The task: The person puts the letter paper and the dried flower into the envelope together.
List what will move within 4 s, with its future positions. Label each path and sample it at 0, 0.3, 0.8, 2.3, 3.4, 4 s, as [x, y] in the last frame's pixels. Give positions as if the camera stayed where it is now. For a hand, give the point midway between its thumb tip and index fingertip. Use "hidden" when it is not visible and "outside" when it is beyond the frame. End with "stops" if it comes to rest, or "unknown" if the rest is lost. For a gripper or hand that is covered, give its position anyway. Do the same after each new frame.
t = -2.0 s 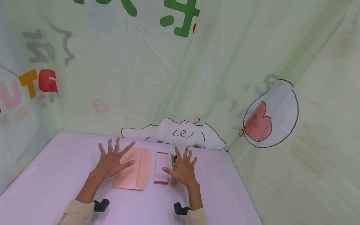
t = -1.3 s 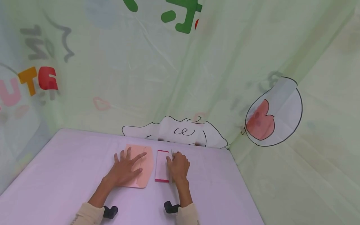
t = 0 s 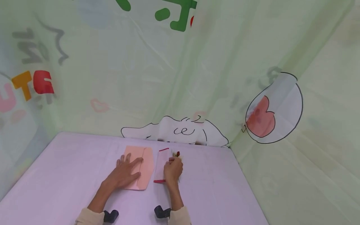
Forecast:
folded white letter paper with red edges: [161, 166] [163, 162] [155, 164] [146, 166] [143, 166] [142, 167]
right hand: [177, 160] [179, 157] [171, 159] [161, 161] [157, 160] [155, 160]

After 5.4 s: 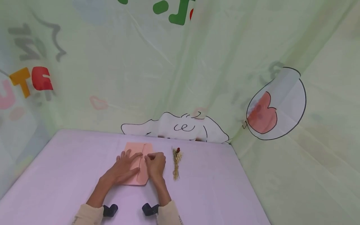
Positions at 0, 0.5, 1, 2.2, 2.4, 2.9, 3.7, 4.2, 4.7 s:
small dried flower bouquet: [177, 162] [177, 162] [177, 161] [177, 162] [177, 160] [170, 159] [158, 159] [149, 160] [146, 162]
right hand: [156, 155] [185, 152] [186, 158] [186, 158] [186, 157] [179, 154] [168, 154] [159, 154] [157, 157]

